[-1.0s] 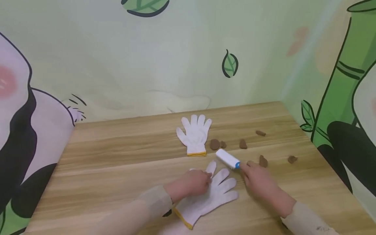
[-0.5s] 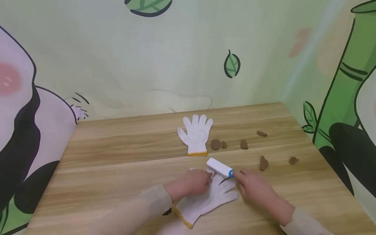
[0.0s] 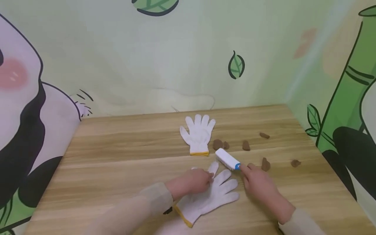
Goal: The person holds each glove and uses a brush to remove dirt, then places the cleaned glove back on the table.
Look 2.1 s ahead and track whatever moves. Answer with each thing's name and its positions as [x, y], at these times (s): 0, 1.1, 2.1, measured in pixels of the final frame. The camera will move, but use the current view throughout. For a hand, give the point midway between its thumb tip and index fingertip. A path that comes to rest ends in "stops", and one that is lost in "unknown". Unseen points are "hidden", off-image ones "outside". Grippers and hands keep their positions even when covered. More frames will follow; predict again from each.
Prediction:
white knit glove with yellow cuff: [207, 195] [200, 202] [165, 156]
left hand: [208, 175] [197, 189] [160, 150]

